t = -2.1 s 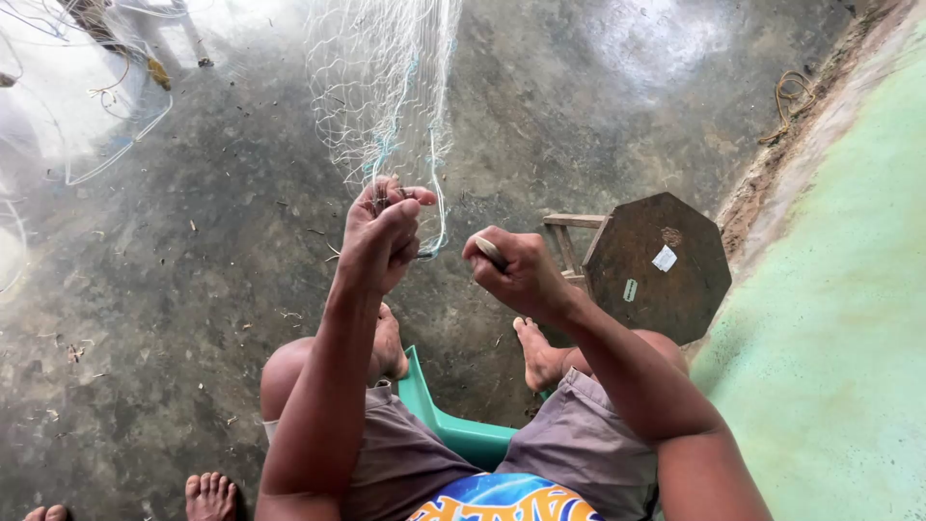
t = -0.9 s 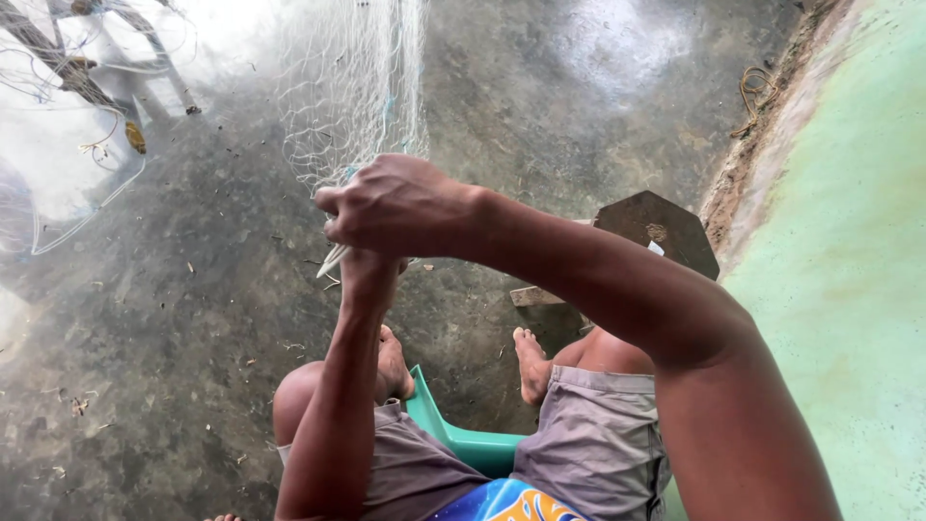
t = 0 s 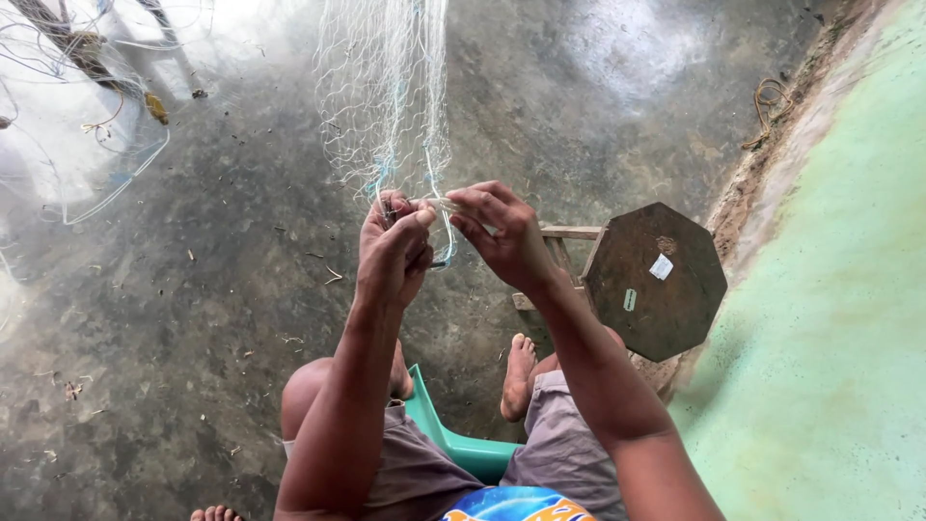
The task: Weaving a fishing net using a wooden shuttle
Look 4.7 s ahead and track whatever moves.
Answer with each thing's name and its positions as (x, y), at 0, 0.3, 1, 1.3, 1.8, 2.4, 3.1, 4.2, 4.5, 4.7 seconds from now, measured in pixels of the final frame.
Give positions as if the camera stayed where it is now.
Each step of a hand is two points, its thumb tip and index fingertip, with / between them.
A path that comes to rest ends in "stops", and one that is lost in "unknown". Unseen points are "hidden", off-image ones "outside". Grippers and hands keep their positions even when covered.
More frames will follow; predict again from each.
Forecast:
white fishing net: (388, 104) (393, 106) (404, 101) (400, 104) (405, 110) (416, 110) (409, 116) (420, 126) (426, 134) (441, 133)
pale wooden netting shuttle: (460, 208) (458, 213) (424, 223) (490, 244) (466, 231) (429, 236) (512, 286) (498, 306) (495, 324) (497, 322)
left hand: (431, 213)/(403, 204) (435, 215)/(407, 206) (445, 216)/(423, 210) (447, 211)/(416, 205) (458, 220)/(426, 207) (458, 226)/(430, 215) (461, 219)/(428, 211) (467, 232)/(435, 224) (465, 238)/(454, 228) (488, 227)/(487, 234)
right hand: (450, 218)/(445, 196) (451, 220)/(449, 202) (431, 216)/(441, 193) (537, 233)/(538, 201) (485, 228)/(483, 204) (463, 226)/(459, 207) (563, 274)/(550, 254) (481, 307)/(471, 304) (475, 326)/(468, 326) (479, 320)/(471, 322)

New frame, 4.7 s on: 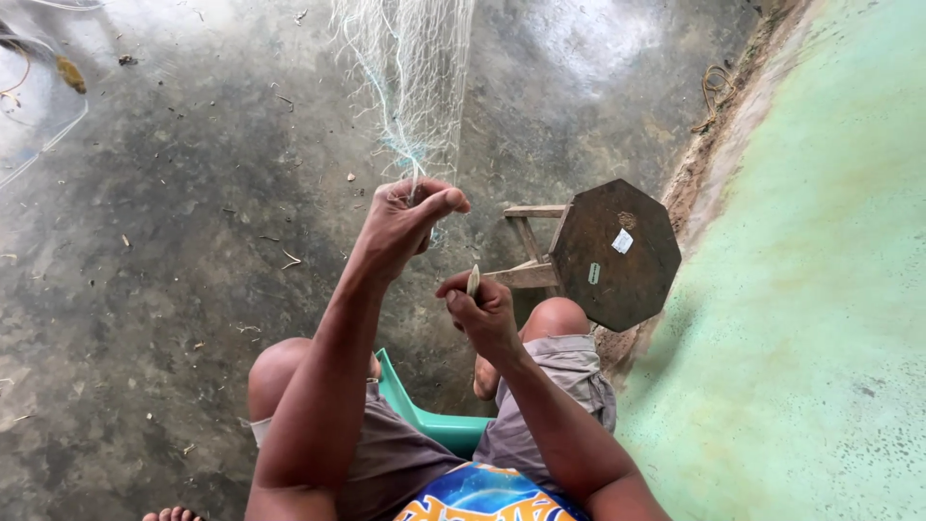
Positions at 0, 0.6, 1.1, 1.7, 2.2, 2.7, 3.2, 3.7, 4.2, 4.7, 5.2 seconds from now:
white fishing net: (408, 94) (397, 95) (393, 84) (386, 77) (383, 89) (386, 83) (389, 69) (361, 47) (358, 59) (363, 68) (369, 71)
pale wooden netting shuttle: (473, 285) (476, 297) (539, 271) (522, 260) (433, 261) stops
small razor blade: (593, 272) (593, 272) (593, 272) (593, 272) (593, 272) (593, 272) (575, 280) (513, 199) (443, 180) (449, 177) (451, 175)
left hand: (459, 194)/(457, 202) (458, 175)/(457, 187) (455, 218)/(442, 195) (441, 194)/(418, 173) (421, 188)/(392, 165) (416, 175)/(389, 162) (428, 176)/(400, 159) (428, 177)/(398, 150) (446, 186)/(418, 158) (453, 192)/(425, 163) (448, 195)/(426, 163)
right hand: (450, 293)/(442, 295) (450, 299)/(444, 305) (509, 283)/(497, 287) (511, 250)/(483, 246) (475, 259)/(467, 246) (556, 283)/(606, 267) (574, 279)/(576, 274) (520, 206)/(520, 197) (452, 184)/(451, 174) stops

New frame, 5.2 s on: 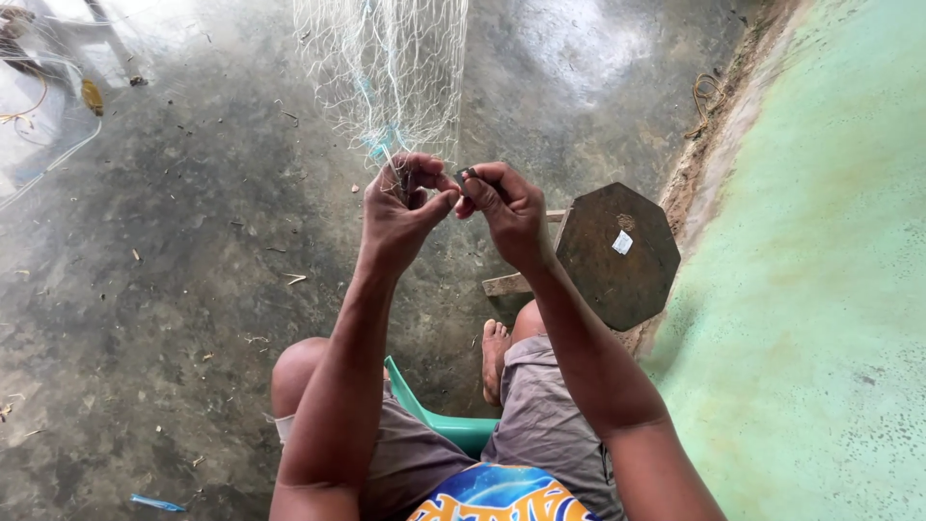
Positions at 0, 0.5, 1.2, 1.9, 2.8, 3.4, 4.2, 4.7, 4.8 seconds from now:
white fishing net: (386, 81) (384, 83) (369, 85) (396, 88) (346, 53) (319, 51) (337, 75) (333, 74) (342, 74)
pale wooden netting shuttle: (449, 258) (449, 258) (449, 258) (449, 258) (582, 236) (524, 232) (479, 165) (443, 182) (459, 182)
small razor blade: (466, 175) (461, 176) (569, 213) (598, 284) stops
left hand: (461, 196)/(440, 166) (454, 197)/(434, 170) (433, 184)/(408, 165) (382, 195)/(402, 173) (379, 179)/(368, 173) (330, 208)/(325, 188) (366, 216)/(341, 212) (361, 204)/(333, 206) (358, 206)/(332, 208)
right hand: (468, 180)/(462, 182) (462, 177)/(456, 183) (560, 214)/(569, 202) (430, 298)/(441, 236) (583, 245)/(570, 219) (525, 249)/(500, 244) (486, 175)/(469, 165) (442, 183)/(429, 170) (448, 187)/(436, 177)

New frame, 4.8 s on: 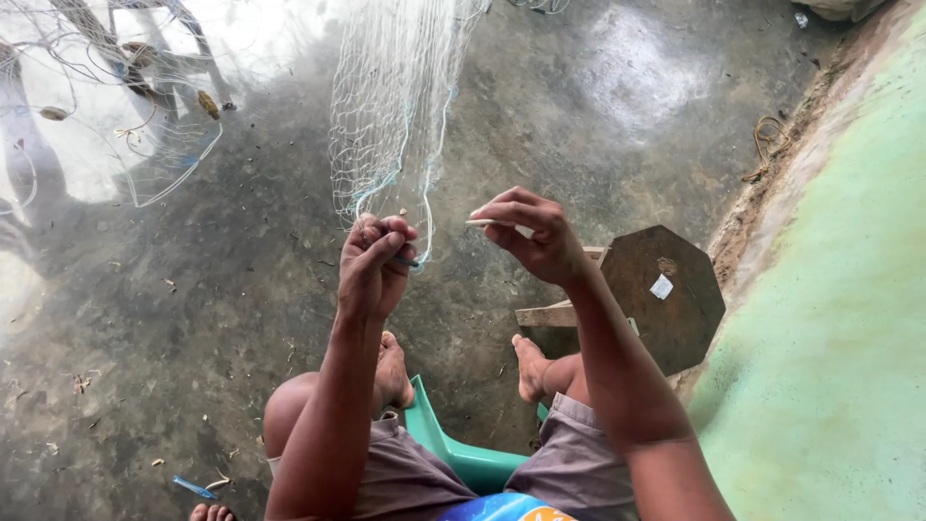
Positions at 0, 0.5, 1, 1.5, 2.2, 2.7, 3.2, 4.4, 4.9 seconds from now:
white fishing net: (396, 119) (400, 114) (386, 135) (389, 127) (392, 135) (413, 129) (395, 128) (397, 130) (402, 127)
pale wooden netting shuttle: (495, 223) (551, 195) (485, 228) (452, 214) (453, 275) (461, 286) (457, 271) (445, 200) (452, 216)
left hand: (399, 237)/(375, 237) (413, 236)/(389, 237) (403, 238)/(372, 239) (415, 232)/(383, 234) (399, 225)/(380, 227) (375, 224)/(400, 206) (428, 212)/(419, 207) (401, 221)/(399, 216) (414, 221)/(414, 215)
right hand: (482, 228)/(472, 218) (556, 211)/(532, 197) (491, 237)/(480, 231) (457, 218)/(451, 208) (429, 281)/(424, 247) (423, 269)/(424, 267) (422, 263)/(425, 256) (452, 194)/(460, 184) (441, 224)/(449, 214)

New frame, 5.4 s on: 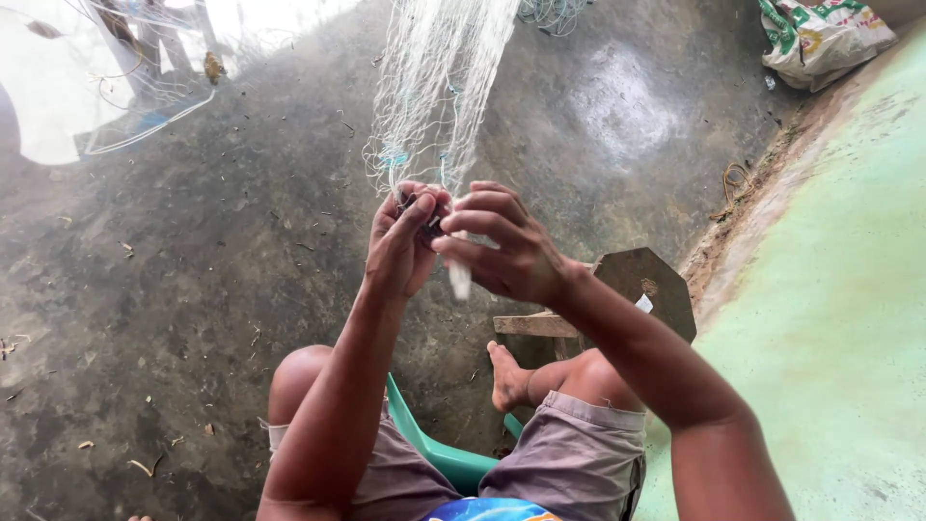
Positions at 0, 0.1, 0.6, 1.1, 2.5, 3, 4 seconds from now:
white fishing net: (437, 101) (437, 102) (438, 114) (431, 110) (415, 133) (426, 108) (471, 113)
pale wooden netting shuttle: (459, 268) (517, 250) (567, 139) (570, 110) hidden (455, 171) (491, 208)
left hand: (426, 197)/(427, 196) (426, 194)/(427, 195) (434, 203)/(418, 212) (430, 207)/(412, 211) (457, 209)/(434, 207) (446, 203)/(417, 204) (485, 219)/(461, 212)
right hand: (444, 264)/(438, 249) (491, 257)/(474, 239) (566, 130)/(540, 140) (571, 97)/(543, 110) (443, 17)/(412, 39) (459, 193)/(447, 170) (477, 223)/(504, 183)

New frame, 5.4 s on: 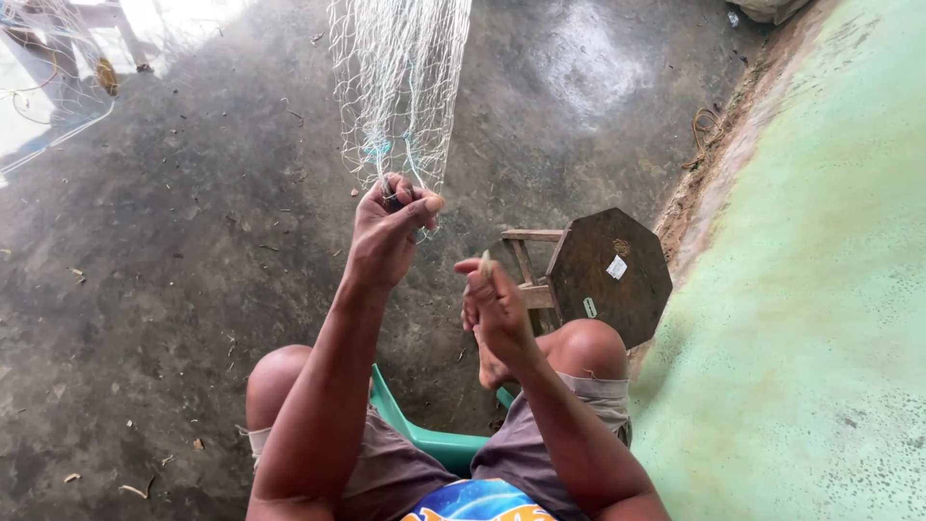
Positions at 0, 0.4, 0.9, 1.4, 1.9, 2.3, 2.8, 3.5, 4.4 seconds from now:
white fishing net: (398, 98) (408, 107) (379, 106) (379, 100) (377, 103) (365, 95) (369, 89) (357, 93) (357, 102)
pale wooden netting shuttle: (485, 271) (442, 310) (495, 285) (471, 293) (461, 308) (547, 281) (459, 347) (453, 232) (412, 195)
left hand: (439, 199)/(404, 197) (444, 221)/(410, 212) (401, 213)/(378, 218) (411, 187)/(385, 193) (416, 188)/(382, 193) (384, 189)/(368, 194) (394, 197)/(374, 192) (382, 205)/(362, 192) (371, 211)/(356, 195)
right hand: (477, 272)/(460, 268) (431, 311)/(426, 308) (476, 296)/(466, 299) (455, 302)/(445, 302) (441, 315)/(434, 319) (533, 282)/(508, 263) (437, 344)/(421, 320) (456, 249)/(441, 213) (413, 195)/(419, 190)

